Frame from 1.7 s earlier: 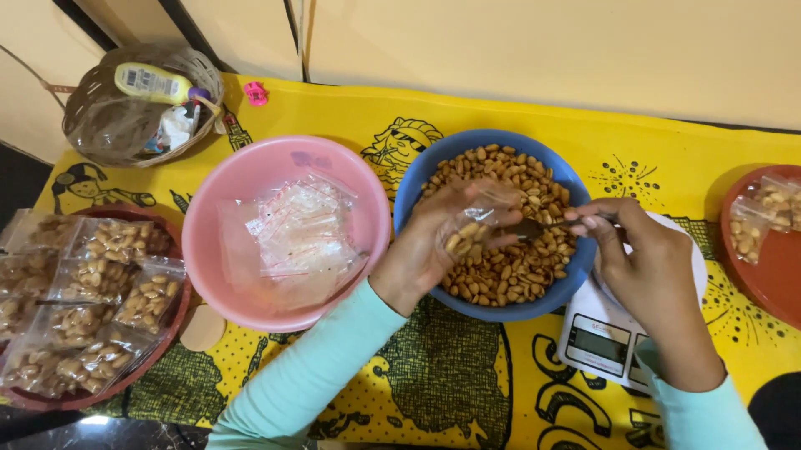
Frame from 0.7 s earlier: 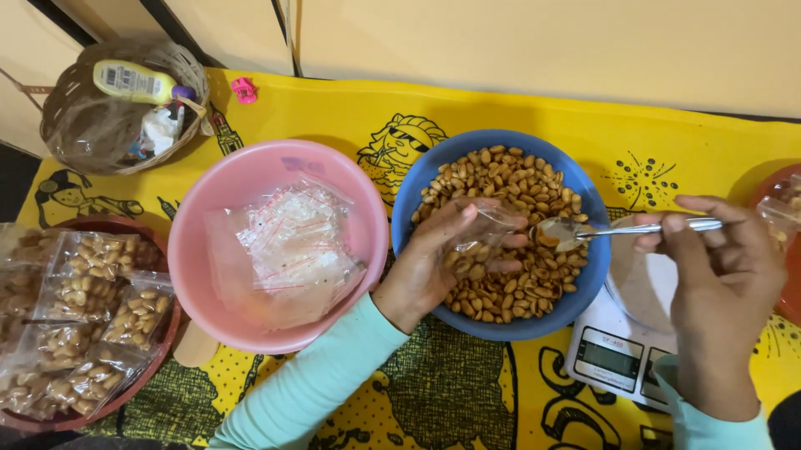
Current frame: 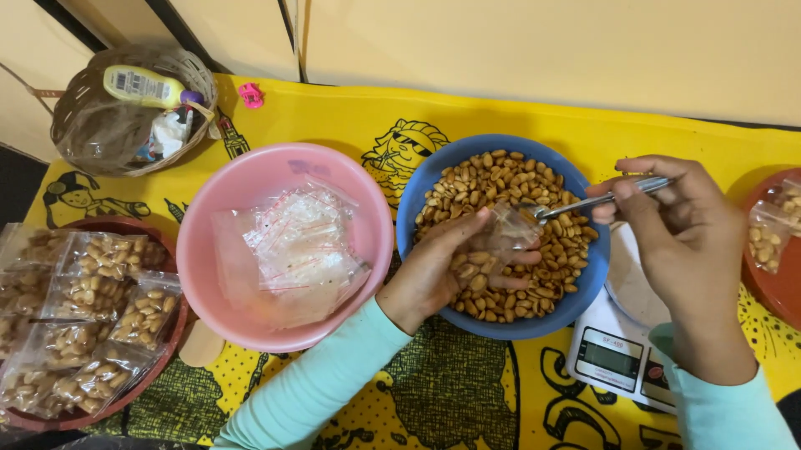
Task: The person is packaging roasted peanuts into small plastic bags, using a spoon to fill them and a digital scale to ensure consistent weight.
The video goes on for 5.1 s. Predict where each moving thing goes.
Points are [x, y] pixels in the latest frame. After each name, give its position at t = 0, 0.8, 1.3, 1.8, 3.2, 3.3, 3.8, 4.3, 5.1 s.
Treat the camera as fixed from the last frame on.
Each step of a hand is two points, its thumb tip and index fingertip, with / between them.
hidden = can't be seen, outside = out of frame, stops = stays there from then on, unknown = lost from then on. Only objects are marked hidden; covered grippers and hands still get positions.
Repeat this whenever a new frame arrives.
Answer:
metal spoon: [591, 201] [587, 213] [589, 231] [586, 243] [562, 233] [554, 234] [561, 236] [567, 231] [591, 257]
small clear zip bag of peanuts: [492, 247] [490, 252] [496, 259] [500, 267] [473, 233] stops
left hand: [488, 212]/[528, 220] [488, 213]/[530, 220] [498, 223]/[537, 229] [505, 251]/[545, 239] [460, 197]/[502, 184] [458, 195]/[502, 185] [459, 193]/[500, 188] [463, 198]/[500, 185] [464, 202]/[492, 185]
right hand: [618, 184]/[621, 167] [612, 203]/[615, 186] [618, 219]/[618, 207] [626, 228]/[625, 215] [586, 220]/[575, 210] [580, 222]/[566, 213] [589, 227]/[575, 219] [587, 209]/[581, 204] [621, 228]/[608, 219]

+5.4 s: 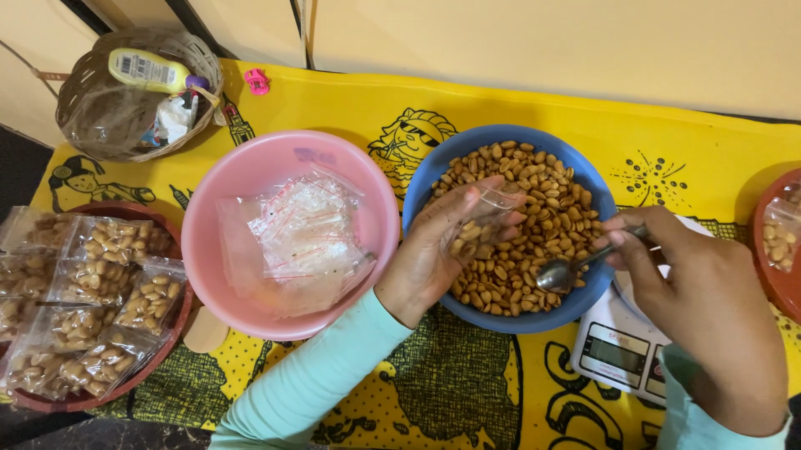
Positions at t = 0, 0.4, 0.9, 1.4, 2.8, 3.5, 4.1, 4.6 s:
metal spoon: [593, 256] [577, 246] [564, 230] [548, 241] [586, 239] [616, 247] [632, 237] [618, 242]
small clear zip bag of peanuts: [481, 225] [480, 225] [480, 224] [478, 225] [513, 275] [529, 277] stops
left hand: [475, 194]/[503, 179] [475, 194]/[503, 179] [472, 193]/[502, 178] [472, 191]/[500, 179] [520, 232]/[551, 247] [526, 292]/[567, 244] [529, 283]/[569, 229] [531, 280]/[569, 232]
right hand: [618, 239]/[611, 224] [599, 224]/[589, 216] [586, 209]/[579, 204] [566, 217]/[559, 216] [619, 227]/[611, 212] [666, 223]/[664, 212] [686, 211]/[690, 199] [666, 215]/[668, 200]

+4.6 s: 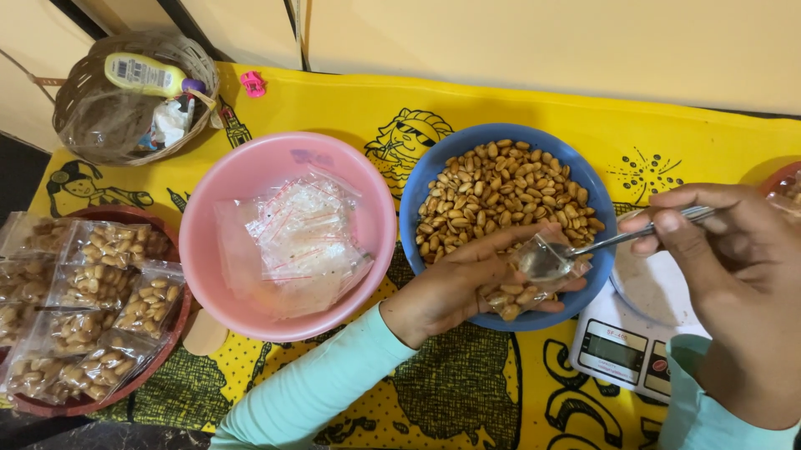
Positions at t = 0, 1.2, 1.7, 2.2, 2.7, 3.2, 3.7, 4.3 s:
metal spoon: [613, 240] [550, 221] [531, 242] [527, 247] [543, 232] [537, 239] [537, 242] [555, 240]
small clear zip bag of peanuts: [528, 275] [471, 226] stops
left hand: [527, 279]/[565, 231] [455, 185]/[500, 178] [454, 182]/[495, 172] [452, 181]/[495, 179] stops
right hand: [661, 212]/[663, 197] [571, 198]/[566, 191] [565, 246]/[535, 231] [545, 248]/[533, 230] [559, 205]/[553, 202] [551, 216]/[545, 211] [557, 217]/[550, 215] [578, 214]/[566, 208]

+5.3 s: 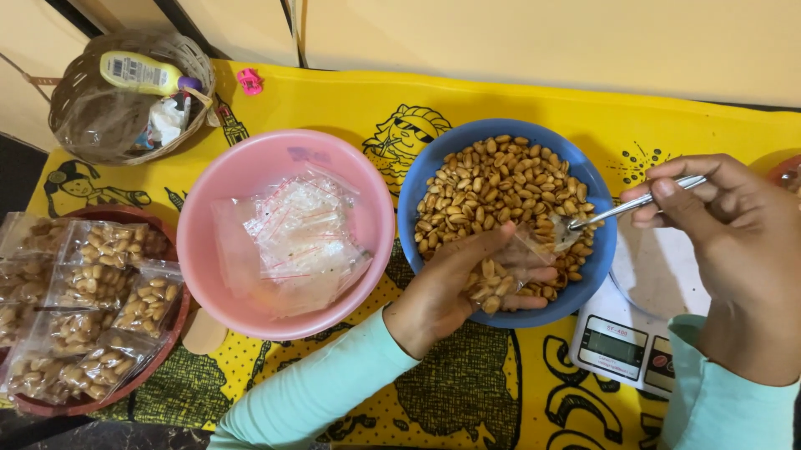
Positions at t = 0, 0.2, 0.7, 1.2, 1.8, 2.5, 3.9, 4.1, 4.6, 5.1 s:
metal spoon: [621, 209] [611, 215] [601, 234] [622, 232] [636, 231] [629, 235] [597, 248] [576, 254] [591, 237] [576, 246]
small clear zip bag of peanuts: [506, 269] [509, 267] [516, 277] [517, 276] [517, 275] [521, 278] [488, 236] stops
left hand: [509, 226]/[545, 238] [510, 228]/[545, 237] [531, 264]/[557, 254] [531, 274]/[554, 265] [529, 263]/[556, 267] [530, 262]/[557, 260] [493, 220]/[520, 216] [493, 221]/[520, 218] [494, 218]/[522, 210] [481, 204]/[518, 207]
right hand: [656, 182]/[650, 172] [644, 186]/[641, 178] [633, 215]/[626, 203] [666, 209]/[660, 203] [682, 205]/[681, 202] [668, 205]/[664, 196] [620, 234]/[608, 221] [617, 260]/[585, 236] [620, 221]/[607, 210] [601, 224]/[588, 217]

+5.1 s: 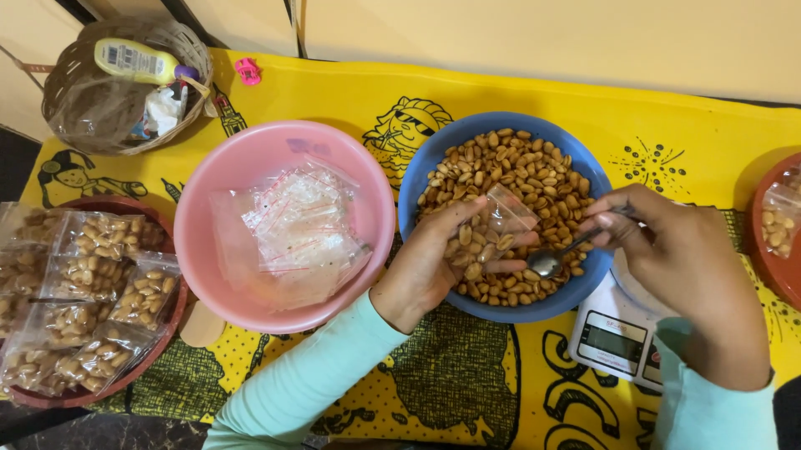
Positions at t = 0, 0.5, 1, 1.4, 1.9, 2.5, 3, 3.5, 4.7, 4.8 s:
metal spoon: [579, 240] [597, 227] [573, 234] [582, 229] [632, 194] [660, 195] [625, 229] [612, 260] stops
small clear zip bag of peanuts: [489, 230] [489, 230] [490, 232] [484, 232] [501, 252] [500, 249] [562, 257] [694, 349] [760, 383] [763, 386]
left hand: [483, 198]/[520, 201] [488, 200]/[519, 198] [486, 194]/[516, 194] [485, 196]/[513, 190] [500, 212]/[529, 212] [504, 217]/[532, 215] [538, 246]/[547, 222] [625, 330]/[624, 327] [676, 365]/[668, 353] [679, 372]/[669, 353]
right hand: [604, 219]/[591, 212] [622, 197]/[611, 193] [586, 210]/[578, 208] [609, 201]/[597, 197] [670, 164]/[670, 159] [706, 175]/[707, 171] [638, 223]/[624, 205] [707, 323]/[703, 305] [731, 393]/[742, 366] [710, 389]/[717, 359]

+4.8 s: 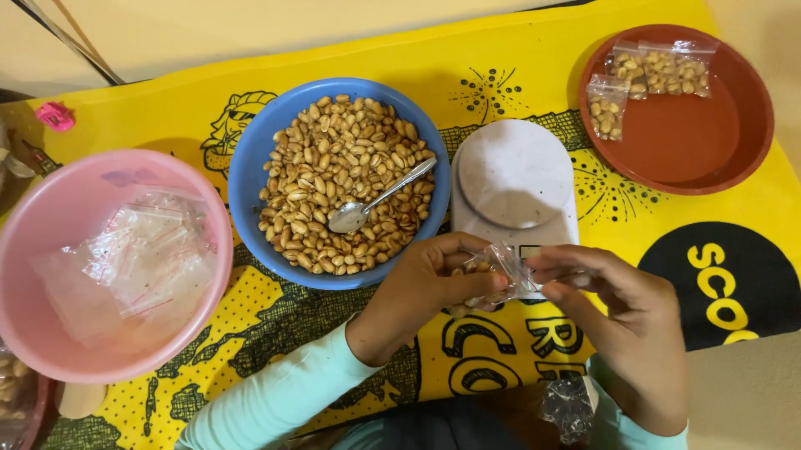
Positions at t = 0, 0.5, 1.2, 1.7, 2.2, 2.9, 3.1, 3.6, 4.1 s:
small clear zip bag of peanuts: [491, 275] [485, 276] [539, 173] [512, 196] stops
left hand: [506, 281]/[503, 266] [503, 284]/[503, 261] [476, 255]/[474, 206] [459, 245]/[464, 211] [456, 247]/[439, 272] [441, 237]/[434, 240] [424, 229]/[428, 253] [422, 225]/[428, 233] [408, 222]/[414, 211]
right hand: [545, 288]/[544, 257] [509, 284]/[506, 237] [563, 172]/[569, 135] [591, 202]/[601, 186] [683, 193]/[670, 192] [679, 194]/[671, 198] [676, 194]/[666, 203] [667, 192]/[660, 201] [666, 192]/[661, 202]

